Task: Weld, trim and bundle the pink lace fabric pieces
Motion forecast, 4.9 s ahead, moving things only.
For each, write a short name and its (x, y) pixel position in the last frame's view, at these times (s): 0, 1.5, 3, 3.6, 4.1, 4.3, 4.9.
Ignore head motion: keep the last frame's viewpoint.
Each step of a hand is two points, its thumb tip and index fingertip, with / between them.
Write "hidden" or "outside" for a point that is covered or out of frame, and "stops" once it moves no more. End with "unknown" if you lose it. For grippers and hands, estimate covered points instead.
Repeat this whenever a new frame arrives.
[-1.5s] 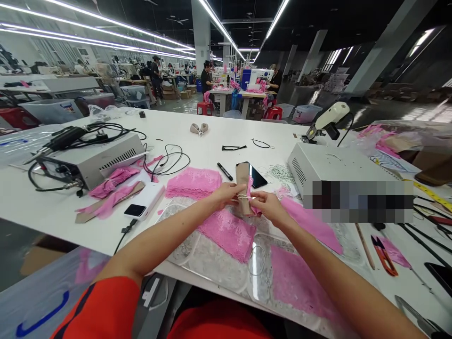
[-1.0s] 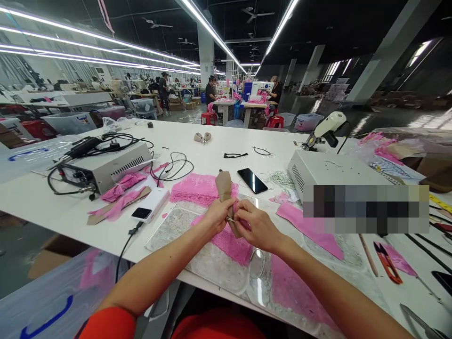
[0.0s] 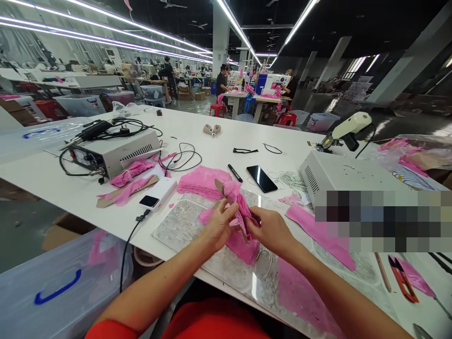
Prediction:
pink lace bundle with brown cardboard: (234, 205) (206, 234) (200, 239) (202, 236) stops
left hand: (240, 204)/(237, 203) (209, 230)/(211, 225) (191, 236)/(193, 228) (191, 241)/(191, 226) (200, 248)/(208, 252) (201, 243)/(208, 248) (203, 221)/(193, 231)
right hand: (245, 218)/(249, 226) (218, 236)/(225, 242) (207, 227)/(218, 229) (211, 222)/(217, 225) (209, 222)/(212, 228) (210, 222)/(212, 228) (209, 219)/(208, 223)

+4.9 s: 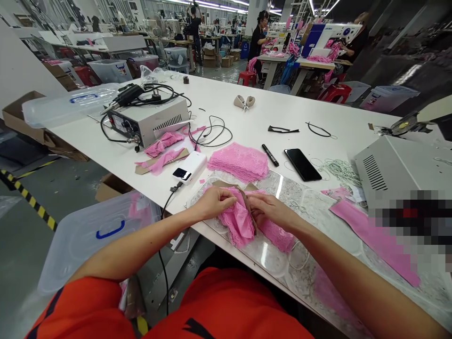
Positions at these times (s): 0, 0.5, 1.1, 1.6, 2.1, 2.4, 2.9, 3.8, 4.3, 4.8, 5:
pink lace bundle with brown cardboard: (237, 214) (237, 212) (294, 194) (266, 207) (263, 207) (263, 205) (257, 206) (284, 199) (268, 198) (262, 205) (266, 208)
small stack of pink lace pieces: (278, 234) (278, 234) (278, 234) (278, 234) (278, 234) (284, 228) (268, 218) (294, 214) (275, 207) (270, 217) (272, 219)
single pink lace piece: hidden (219, 200) (228, 207) stops
white elastic band: (299, 255) (299, 255) (299, 255) (299, 255) (299, 255) (299, 255) (299, 255) (299, 255) (300, 253) (301, 250) (299, 246)
left hand: (238, 200)/(227, 209) (227, 182)/(222, 190) (230, 195)/(230, 200) (257, 226)/(261, 221) (259, 219)/(265, 221) (262, 217)/(268, 219) (264, 214)/(270, 214) (285, 203)/(286, 205) (289, 196)/(288, 196) (270, 194)/(275, 194) (281, 202)/(281, 201)
right hand: (246, 200)/(241, 203) (253, 220)/(245, 200) (314, 205)/(311, 204) (288, 213)/(284, 213) (273, 210)/(276, 206) (278, 207)/(273, 204) (270, 221)/(268, 200) (299, 206)/(291, 208) (281, 221)/(274, 194) (305, 240)/(298, 238) (301, 233)/(298, 237)

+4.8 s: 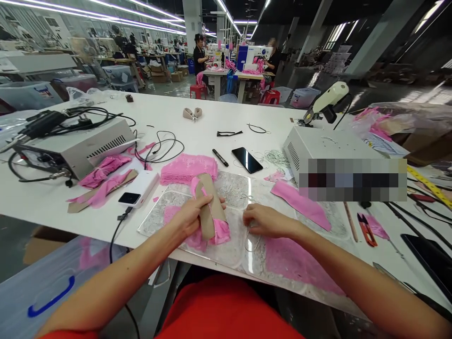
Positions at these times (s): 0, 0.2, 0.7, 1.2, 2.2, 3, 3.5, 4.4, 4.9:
pink lace bundle with brown cardboard: (209, 209) (211, 211) (219, 213) hidden (217, 204) (166, 175) (156, 159) stops
small stack of pink lace pieces: (212, 218) (211, 219) (216, 221) hidden (212, 209) (164, 176) (155, 161) stops
single pink lace piece: (182, 226) (182, 226) (182, 226) (182, 226) (182, 226) (182, 226) (182, 228) (211, 227) (226, 232)
white elastic band: (253, 237) (250, 235) (242, 199) (248, 187) (236, 192) (168, 171) (157, 160) stops
left hand: (214, 197)/(219, 196) (221, 201)/(223, 200) (224, 204)/(232, 202) unknown
right hand: (253, 227)/(248, 228) (249, 222)/(247, 227) (247, 197)/(247, 198) (251, 190)/(237, 188) (224, 192)/(228, 158) (210, 189)/(209, 184) (205, 228)/(211, 232) (233, 230)/(230, 231) (246, 225)/(245, 225)

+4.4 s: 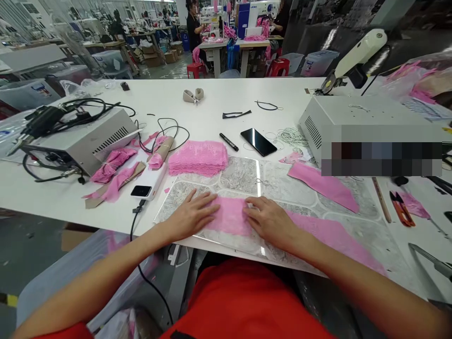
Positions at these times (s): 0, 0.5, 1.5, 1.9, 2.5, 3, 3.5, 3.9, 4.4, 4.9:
single pink lace piece: (227, 216) (241, 220) (242, 216) stops
plain pink fabric panel: (323, 186) (323, 186) (323, 186) (321, 175) (323, 174) (324, 175) (327, 177) (331, 204) (335, 232) (339, 236)
plain pink fabric panel: (323, 186) (323, 186) (323, 186) (322, 175) (325, 173) (326, 175) (331, 177) (338, 205) (344, 232) (351, 237)
left hand: (211, 217)/(220, 208) (225, 225)/(239, 217) (260, 205)/(271, 202) (296, 175)/(298, 173) (303, 165)/(302, 168) (311, 162)/(306, 167) (319, 172)/(313, 175) (317, 203)/(310, 208) (318, 244)/(312, 248) (330, 254)/(320, 252)
right hand: (250, 217)/(246, 217) (263, 211)/(262, 212) (354, 203)/(344, 197) (334, 194)/(329, 194) (340, 190)/(333, 191) (334, 185)/(331, 183) (318, 190)/(326, 183) (364, 216)/(349, 211) (388, 256)/(373, 245) (402, 267)/(389, 255)

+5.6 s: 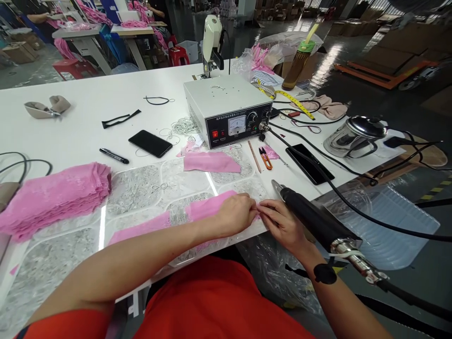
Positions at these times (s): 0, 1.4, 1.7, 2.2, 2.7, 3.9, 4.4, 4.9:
plain pink fabric panel: (214, 208) (213, 208) (233, 217) stops
plain pink fabric panel: (214, 208) (213, 208) (220, 220) (193, 213) (137, 251) (136, 252) stops
left hand: (255, 210)/(251, 215) (253, 208)/(255, 215) (243, 193)/(243, 199) (166, 193)/(163, 199) (88, 272)/(93, 274) (82, 289)/(89, 288) (78, 304)/(78, 304) (91, 301)/(98, 284)
right hand: (263, 214)/(253, 207) (263, 215)/(255, 206) (261, 214)/(257, 206) (188, 236)/(197, 226) (161, 249)/(157, 256) (165, 250)/(166, 256) (166, 262)/(168, 268) (170, 257)/(167, 264)

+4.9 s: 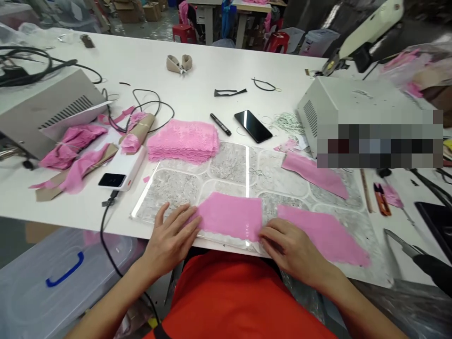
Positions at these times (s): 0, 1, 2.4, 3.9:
black handheld ultrasonic welder: (434, 271) (434, 271) hidden outside
left hand: (192, 228)/(204, 221) (236, 225)/(250, 210) (337, 251)/(357, 248) (334, 249)/(354, 253)
right hand: (266, 236)/(260, 240) (279, 246)/(269, 241) unknown

